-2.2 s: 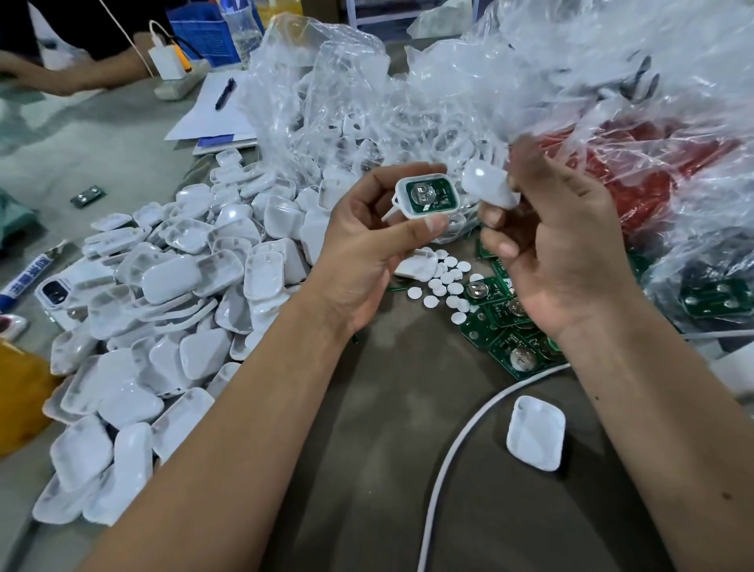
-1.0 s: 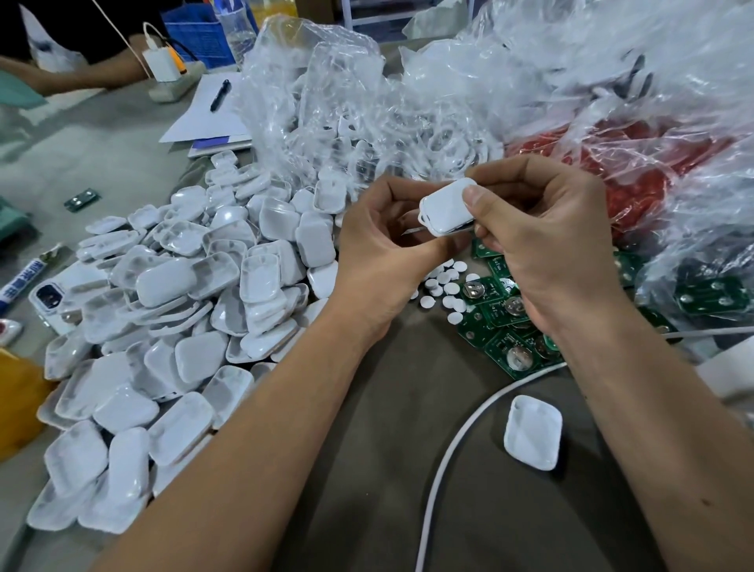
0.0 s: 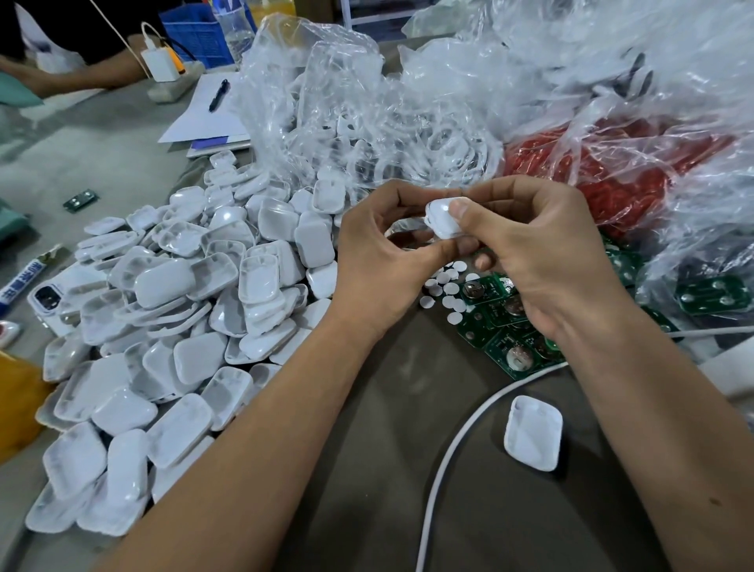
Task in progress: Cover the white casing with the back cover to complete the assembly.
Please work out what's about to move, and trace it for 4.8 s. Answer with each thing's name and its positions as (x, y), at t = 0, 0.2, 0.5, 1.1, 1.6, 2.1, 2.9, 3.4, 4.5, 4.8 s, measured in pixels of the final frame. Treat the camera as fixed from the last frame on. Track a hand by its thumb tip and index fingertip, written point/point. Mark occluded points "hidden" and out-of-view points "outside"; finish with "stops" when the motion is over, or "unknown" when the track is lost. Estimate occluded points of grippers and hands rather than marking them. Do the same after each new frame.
white casing with circuit board and red-rimmed black lens: (447, 229) (453, 224) (463, 221) (457, 221) (458, 221) (451, 231) (450, 234) (447, 218) (424, 218) (435, 204)
white back cover: (445, 217) (454, 211) (465, 208) (458, 207) (458, 211) (451, 220) (451, 223) (444, 209) (423, 211) (435, 197)
left hand: (473, 239)/(443, 209) (469, 241)/(451, 200) (438, 204)/(442, 210) (447, 217)/(443, 218) (456, 234)/(443, 223) (437, 228)/(436, 221) (443, 233)/(438, 222) (431, 209)/(431, 207) (409, 200)/(413, 201) (413, 185)/(420, 185)
right hand: (452, 206)/(466, 202) (461, 201)/(474, 197) (460, 199)/(477, 187) (458, 200)/(470, 189) (457, 208)/(473, 193) (460, 214)/(464, 202) (456, 222)/(460, 210) (454, 211)/(453, 186) (430, 228)/(426, 192) (440, 207)/(445, 186)

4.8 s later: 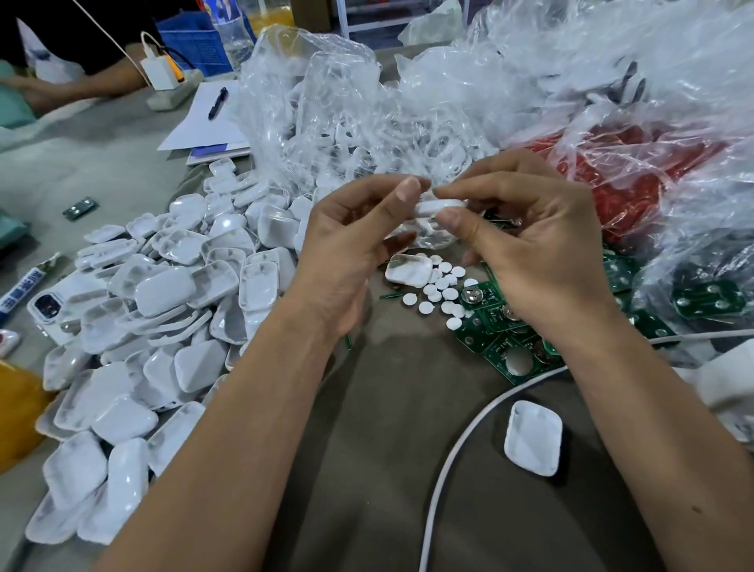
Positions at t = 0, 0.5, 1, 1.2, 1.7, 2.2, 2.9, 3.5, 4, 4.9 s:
white casing with circuit board and red-rimmed black lens: (434, 211) (433, 224) (439, 231) (441, 218) (427, 216) (427, 217) (436, 240) (439, 222) (440, 229) outside
left hand: (411, 192)/(419, 193) (422, 203)/(431, 207) (430, 211)/(432, 219) (422, 197)/(432, 207) (408, 199)/(415, 210) (406, 197)/(425, 212) (420, 222)/(424, 220) (419, 212)/(423, 219) (417, 215)/(427, 226) outside/(576, 7)
right hand: (438, 215)/(443, 193) (456, 203)/(450, 217) (458, 203)/(454, 223) (465, 194)/(457, 216) (435, 231)/(436, 200) (425, 237)/(434, 207) (450, 211)/(426, 237) (460, 208)/(443, 221) (459, 207)/(443, 226) outside

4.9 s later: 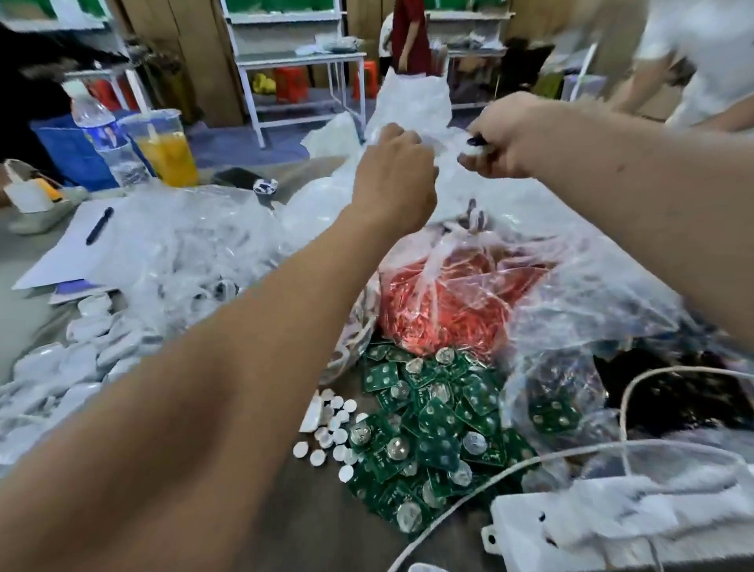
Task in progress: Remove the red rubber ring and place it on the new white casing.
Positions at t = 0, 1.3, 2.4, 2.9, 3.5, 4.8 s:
left hand: (425, 160)/(416, 167) (306, 374)/(304, 381) (188, 353)/(215, 343) (193, 335)/(209, 323) (206, 410)/(213, 368) (418, 289)/(423, 276)
right hand: (478, 133)/(472, 133) (364, 388)/(364, 393) (310, 324)/(314, 327) (323, 335)/(318, 333) (288, 279)/(297, 271) (491, 264)/(499, 273)

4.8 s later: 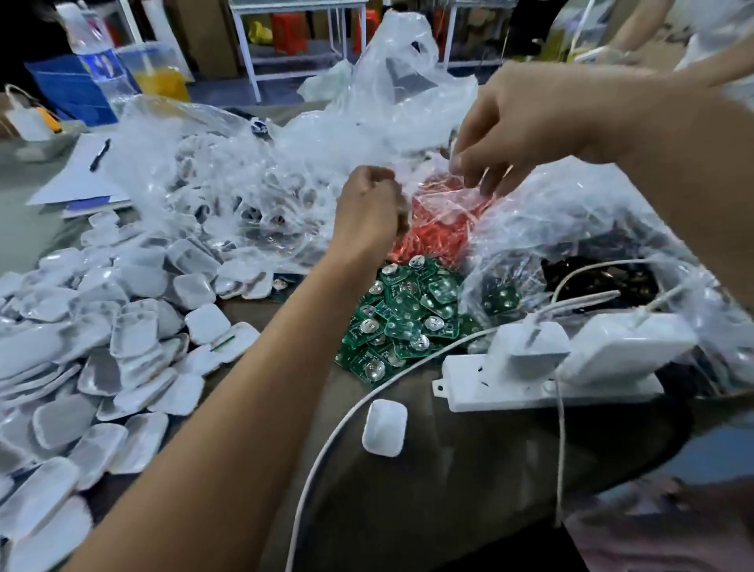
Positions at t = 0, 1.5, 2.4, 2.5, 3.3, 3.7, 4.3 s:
white casing shell with cutouts: hidden hidden hidden hidden (273, 271) (254, 266) (260, 263)
red rubber ring: hidden (485, 154) hidden hidden hidden hidden (307, 269)
black oval lens: hidden hidden hidden hidden (285, 243) (279, 274) (273, 315)
left hand: (393, 193)/(399, 185) (474, 209)/(476, 198) (582, 294)/(588, 298) (595, 287)/(586, 287) (289, 239)/(290, 245) (248, 258)/(255, 242) (251, 241)/(259, 246)
right hand: (455, 168)/(462, 176) (504, 139)/(488, 159) (578, 186)/(534, 210) (573, 187)/(536, 210) (288, 219)/(306, 221) (286, 303)/(299, 308) (296, 291)/(304, 262)

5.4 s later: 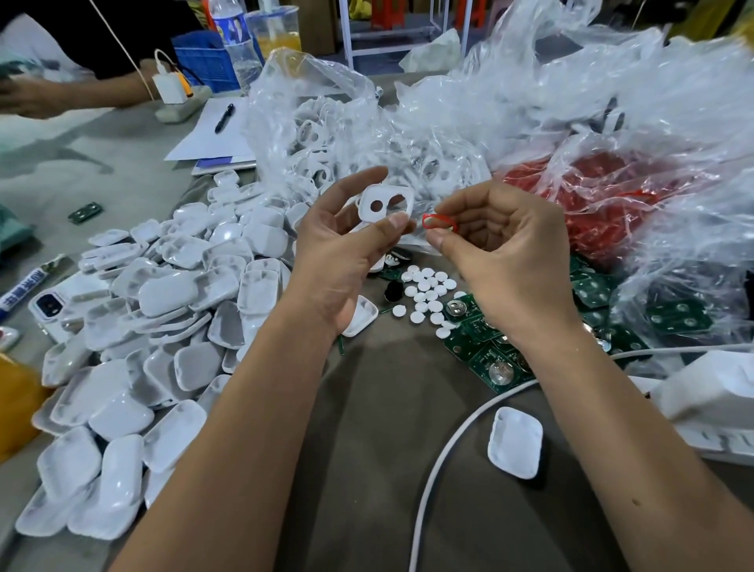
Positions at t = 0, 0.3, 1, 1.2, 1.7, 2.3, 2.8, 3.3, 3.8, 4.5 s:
white casing shell with cutouts: (385, 204) (377, 207) (390, 221) (406, 222) (407, 229) (383, 225) (393, 226) (403, 227) (412, 228) (421, 241)
red rubber ring: (438, 221) (436, 205) (464, 201) (466, 208) (460, 206) (436, 227) (439, 227) (445, 222) (451, 217) (432, 228)
left hand: (404, 220)/(387, 177) (396, 180)/(402, 213) (419, 203)/(432, 196) (444, 215)/(441, 206) (465, 221)/(454, 212) (425, 197)/(425, 223) (435, 220)/(427, 227) (442, 222)/(434, 230) (397, 216)/(407, 204) (410, 218)/(414, 219)
right hand: (426, 231)/(440, 212) (437, 212)/(447, 197) (473, 204)/(468, 199) (466, 206)/(462, 203) (461, 212)/(459, 216) (441, 223)/(450, 223) (448, 217)/(453, 203) (443, 220)/(446, 215) (459, 212)/(463, 200) (447, 225)/(450, 221)

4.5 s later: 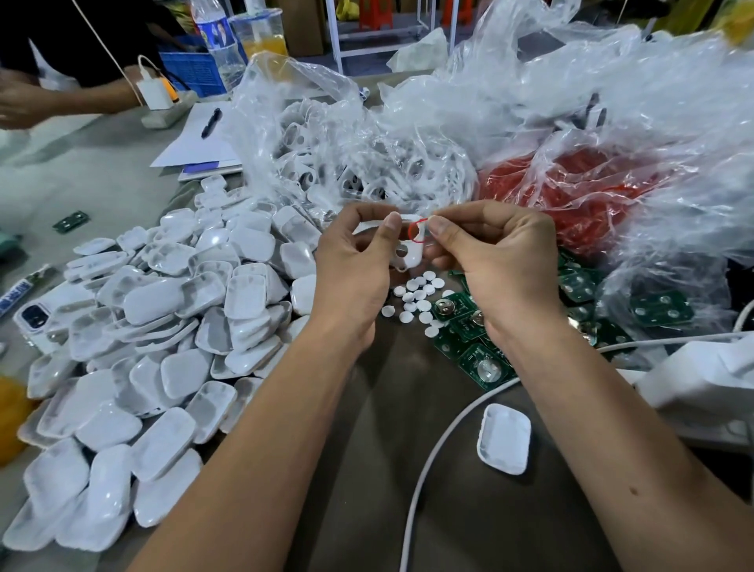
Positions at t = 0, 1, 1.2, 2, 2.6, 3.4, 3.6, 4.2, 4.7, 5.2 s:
white casing shell with cutouts: (406, 242) (427, 242) (426, 241) (420, 244) (420, 235) (419, 238) (423, 235) (426, 226) stops
red rubber ring: (417, 229) (425, 229) (425, 228) (420, 232) (422, 231) (415, 229) (417, 228) (431, 218) stops
left hand: (395, 219)/(399, 220) (403, 229)/(420, 227) (402, 227)/(417, 224) (396, 230)/(411, 222) (432, 251)/(415, 227) (413, 240)/(415, 221) (410, 238)/(416, 218) (422, 242)/(415, 212) (417, 243)/(415, 214) (425, 244)/(417, 214)
right hand: (431, 225)/(434, 221) (437, 216)/(444, 215) (436, 217)/(442, 218) (429, 224)/(434, 223) (432, 224)/(438, 228) (430, 233)/(434, 220) (431, 225)/(440, 215) (442, 215)/(447, 209) (440, 217)/(443, 211) (440, 219)/(441, 214)

